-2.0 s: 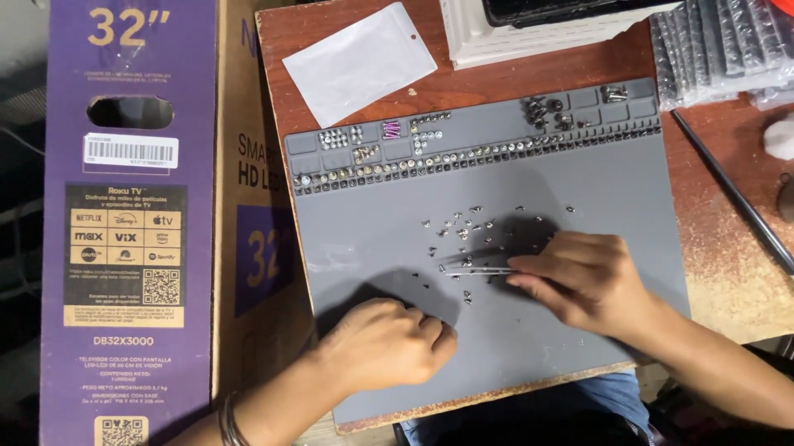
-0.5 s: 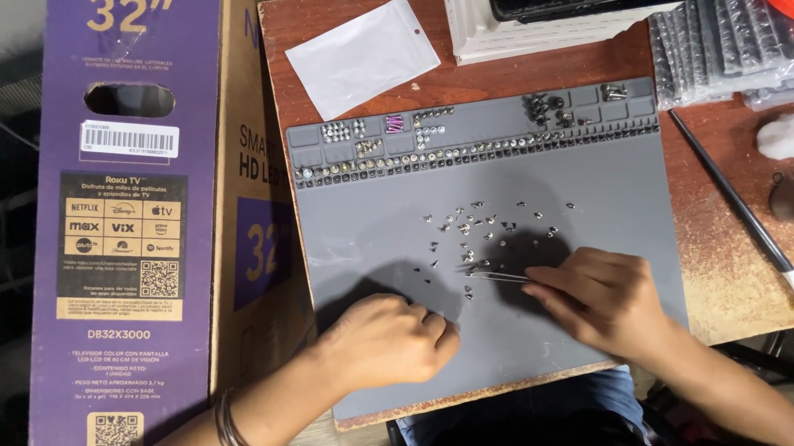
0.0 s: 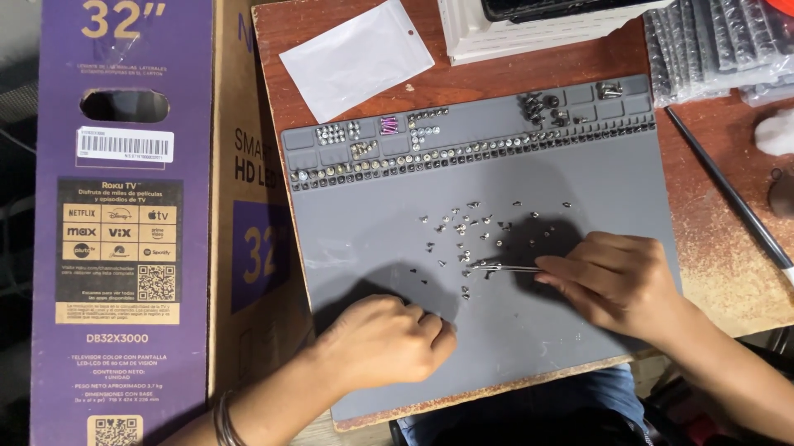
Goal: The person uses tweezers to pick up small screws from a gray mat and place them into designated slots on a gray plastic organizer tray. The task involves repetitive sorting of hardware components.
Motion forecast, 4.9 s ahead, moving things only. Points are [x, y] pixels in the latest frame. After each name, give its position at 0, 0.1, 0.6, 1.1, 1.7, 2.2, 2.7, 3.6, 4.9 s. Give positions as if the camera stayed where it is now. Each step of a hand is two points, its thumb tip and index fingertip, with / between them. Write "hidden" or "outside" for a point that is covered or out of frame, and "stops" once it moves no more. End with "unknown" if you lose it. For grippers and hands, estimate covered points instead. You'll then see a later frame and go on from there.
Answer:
metal tweezers: [514, 268] [518, 267] [516, 268] [406, 149] [395, 139] [395, 141] [459, 149] [557, 229] [540, 305]
small silver screw: hidden [479, 263] [476, 265] [369, 148] [354, 137] [353, 139] [354, 137] hidden hidden
left hand: [417, 331]/[431, 328] [415, 332]/[429, 329] [417, 332]/[430, 329] [415, 333]/[425, 334] [418, 337]/[422, 344] [419, 335]/[421, 343] [417, 335]/[426, 335] [416, 329]/[434, 325] [417, 335]/[436, 332]
right hand: [541, 279]/[542, 262] [541, 278]/[543, 262] [543, 281]/[546, 265] [427, 154]/[433, 148] [416, 144]/[421, 140] [414, 145]/[422, 141] [479, 161]/[487, 149] [580, 242]/[581, 229] [567, 315]/[566, 300]

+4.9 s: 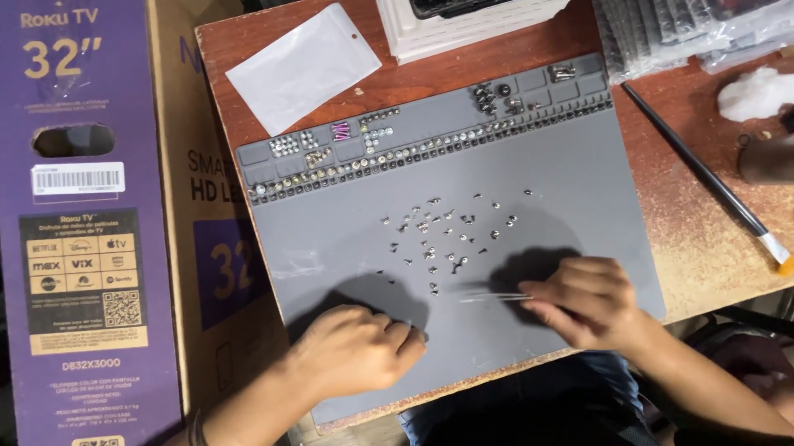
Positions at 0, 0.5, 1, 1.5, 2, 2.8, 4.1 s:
metal tweezers: [500, 296] [556, 233] [552, 227] [537, 218] [554, 255] [588, 233] [503, 250]
left hand: [387, 335]/[405, 331] [408, 336]/[402, 335] [411, 337]/[404, 337] [417, 338]/[400, 336] [433, 356]/[485, 369] [455, 408]/[392, 360] [445, 397]/[382, 385]
right hand: [526, 305]/[525, 289] [583, 251]/[583, 241] [576, 248]/[577, 234] [560, 241]/[561, 224] [575, 268]/[583, 251] [602, 252]/[609, 236] [531, 270]/[531, 255]

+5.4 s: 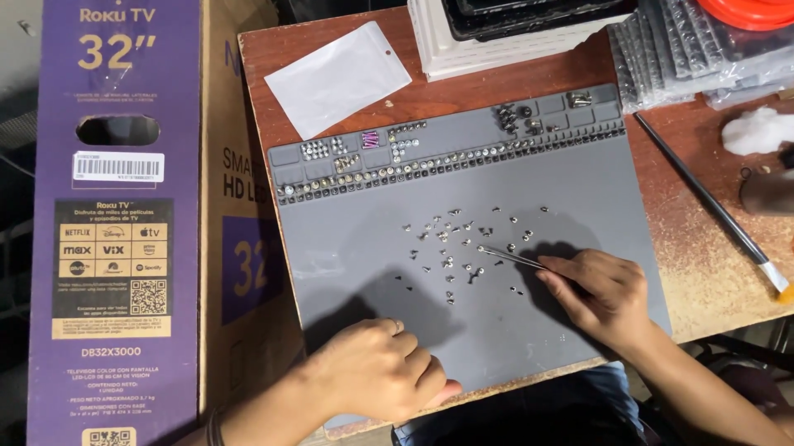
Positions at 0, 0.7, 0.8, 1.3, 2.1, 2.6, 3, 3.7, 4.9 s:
metal tweezers: [520, 259] [521, 260] [522, 259] [626, 142] [604, 136] [605, 136] [606, 137] [516, 266] [568, 242]
small silver screw: [480, 248] [482, 248] [482, 246] [597, 119] [575, 118] [576, 117] [576, 117] hidden hidden
left hand: [465, 388]/[408, 381] [463, 389]/[407, 380] [462, 390]/[408, 381] [453, 365]/[395, 366] [450, 360]/[392, 361] [450, 360]/[399, 359] [452, 365]/[401, 360] [438, 323]/[388, 327] [430, 328]/[386, 332]
right hand: [542, 277]/[544, 263] [540, 279]/[543, 264] [546, 277]/[547, 264] [646, 159]/[644, 154] [625, 152]/[626, 147] [626, 151]/[626, 147] [627, 151]/[626, 148] [547, 275]/[542, 257] [594, 255]/[595, 248]

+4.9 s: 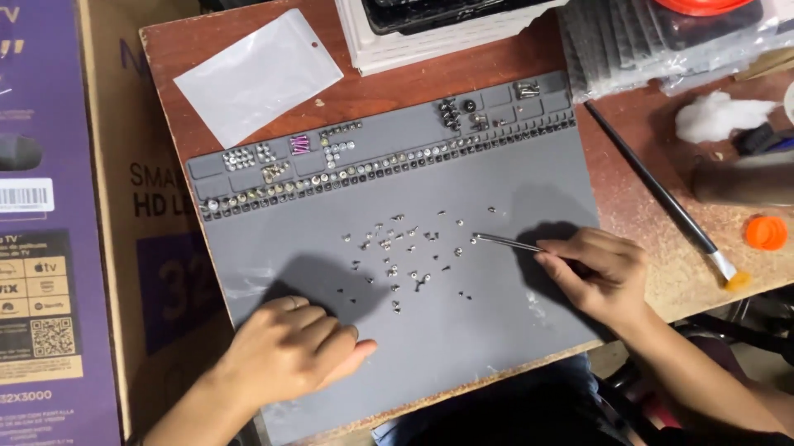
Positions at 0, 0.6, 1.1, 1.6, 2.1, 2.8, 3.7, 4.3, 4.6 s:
metal tweezers: [514, 243] [513, 247] [496, 237] [496, 235] [501, 233] [566, 129] [559, 129] [441, 232] [455, 239]
small silver screw: [459, 222] [459, 222] [459, 222] [456, 222] [462, 219] [539, 107] [525, 111] [519, 114] [519, 114]
right hand: [539, 257]/[541, 248] [536, 259]/[538, 249] [520, 254]/[522, 241] [520, 252]/[522, 241] [524, 250]/[527, 240] [587, 147]/[588, 141] [579, 146]/[581, 140] [467, 246]/[468, 232] [480, 250]/[482, 239]

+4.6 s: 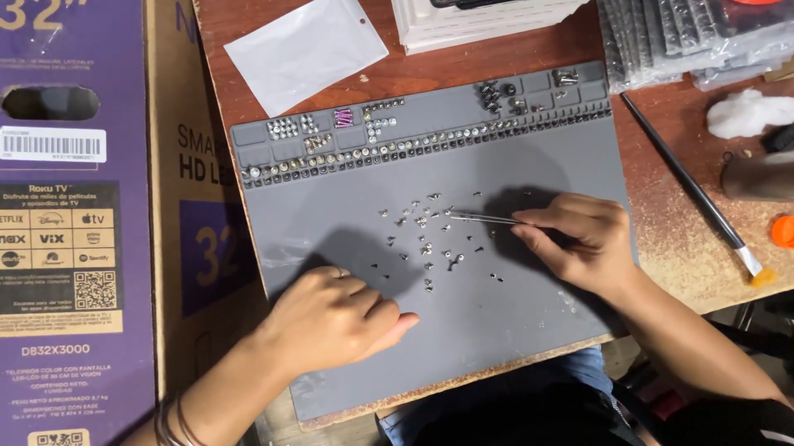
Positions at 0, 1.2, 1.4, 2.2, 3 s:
metal tweezers: [490, 218] [600, 111] [598, 114] [541, 195] [437, 228]
small silver screw: [448, 213] [574, 89] [571, 93] [560, 96] [560, 96]
right hand: [516, 229]/[518, 219] [620, 130]/[618, 125] [617, 133]/[620, 125] [556, 194]/[553, 192] [463, 233]/[463, 228]

